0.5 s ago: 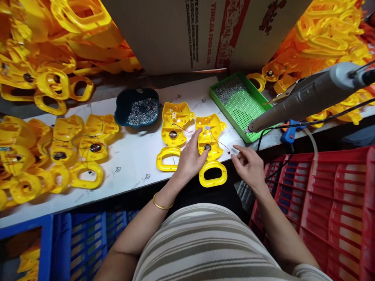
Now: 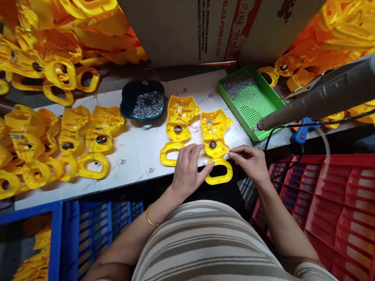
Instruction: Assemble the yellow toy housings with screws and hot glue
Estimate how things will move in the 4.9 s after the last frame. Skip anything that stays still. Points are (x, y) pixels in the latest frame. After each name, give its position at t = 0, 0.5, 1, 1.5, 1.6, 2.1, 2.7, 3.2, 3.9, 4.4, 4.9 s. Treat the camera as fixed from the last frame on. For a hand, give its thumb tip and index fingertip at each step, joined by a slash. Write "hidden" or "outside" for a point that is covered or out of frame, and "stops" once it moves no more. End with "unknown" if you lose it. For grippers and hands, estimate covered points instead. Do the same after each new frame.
yellow toy housing with loop handle: (216, 145) (215, 146) (215, 144) (213, 141) (216, 135) (216, 127) stops
yellow toy housing with loop handle: (179, 130) (179, 130) (179, 130) (179, 130) (180, 129) (186, 139) (185, 141) (187, 142) stops
left hand: (212, 162)/(205, 145) (213, 168)/(206, 165) (212, 166)/(206, 166) (207, 162)/(202, 161) (194, 157)/(190, 151) (188, 167)/(184, 158) (188, 169)/(184, 161) (183, 163)/(181, 160) (183, 142)/(185, 141) (179, 143)/(180, 139) (181, 151)/(172, 129)
right hand: (228, 154)/(230, 153) (219, 156)/(217, 154) (218, 158)/(215, 155) (226, 161)/(214, 151) (229, 156)/(219, 145) (199, 142)/(196, 136) (187, 139)/(191, 138) (189, 134)/(193, 135) (186, 140)/(185, 137) (184, 147)/(185, 142) (184, 144)/(188, 141)

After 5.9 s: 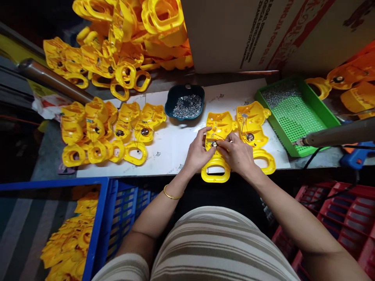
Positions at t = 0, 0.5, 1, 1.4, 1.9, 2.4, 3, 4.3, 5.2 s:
left hand: (213, 148)/(211, 129) (212, 147)/(211, 128) (210, 148)/(209, 129) (205, 150)/(203, 132) (211, 146)/(210, 129) (207, 140)/(211, 136) (205, 147)/(219, 138) (195, 142)/(199, 137) (208, 165)/(197, 140)
right hand: (218, 146)/(217, 145) (230, 140)/(226, 138) (232, 147)/(232, 147) (229, 145)/(229, 144) (218, 138)/(219, 145) (216, 152)/(220, 155) (216, 145)/(217, 143) (219, 151)/(217, 151) (216, 164)/(212, 154)

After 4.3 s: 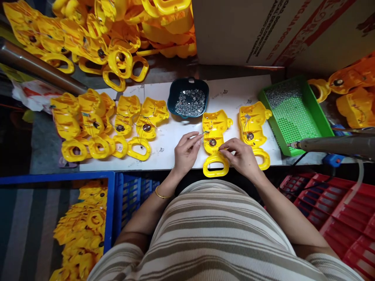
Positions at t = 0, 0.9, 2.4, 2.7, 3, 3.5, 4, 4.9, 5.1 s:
left hand: (200, 142)/(203, 137) (211, 162)/(200, 138) (212, 156)/(202, 136) (212, 155)/(203, 136) (212, 155)/(204, 135) (210, 141)/(206, 135) (217, 138)/(218, 136) (218, 141)/(219, 139) (218, 142)/(219, 137)
right hand: (222, 150)/(219, 150) (218, 161)/(214, 151) unknown

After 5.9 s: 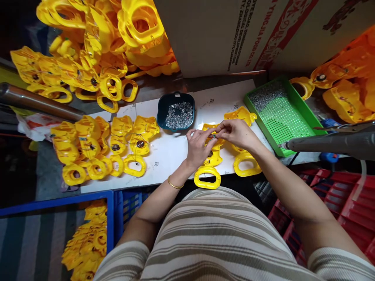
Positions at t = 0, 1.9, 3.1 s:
grey electric screwdriver: (333, 144) (333, 144) outside
left hand: (216, 138)/(215, 130) (217, 140)/(218, 138) (218, 139)/(216, 136)
right hand: (218, 135)/(216, 133) (323, 159)/(365, 142) (343, 95)/(343, 94)

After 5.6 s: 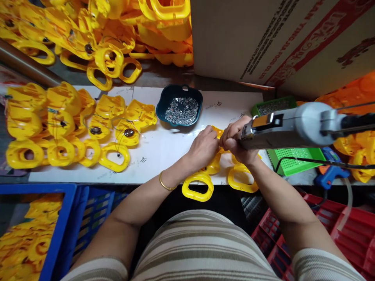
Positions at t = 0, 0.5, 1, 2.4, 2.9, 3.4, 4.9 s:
yellow toy housing with loop handle: (241, 162) (241, 162) (241, 162) (256, 153) (252, 153) (249, 151) (247, 161)
yellow toy housing with loop handle: (205, 165) (214, 159) (219, 156) stops
grey electric screwdriver: hidden (337, 162) (326, 178) outside outside outside outside
left hand: (218, 140)/(218, 147) (219, 143)/(218, 138) (195, 147)/(196, 139) (256, 133)/(255, 131) (252, 135)/(251, 137) (248, 131)/(247, 134) (249, 143)/(245, 145)

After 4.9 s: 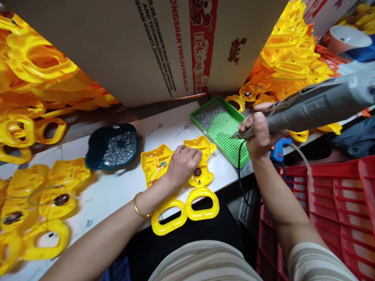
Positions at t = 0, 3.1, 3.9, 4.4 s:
yellow toy housing with loop handle: (199, 173) (199, 175) (191, 180) (191, 180)
grey electric screwdriver: (311, 109) hidden (252, 173) (265, 181)
left hand: (196, 154)/(197, 157) (200, 157)/(199, 157) (138, 150)/(138, 141) (133, 148)/(134, 146)

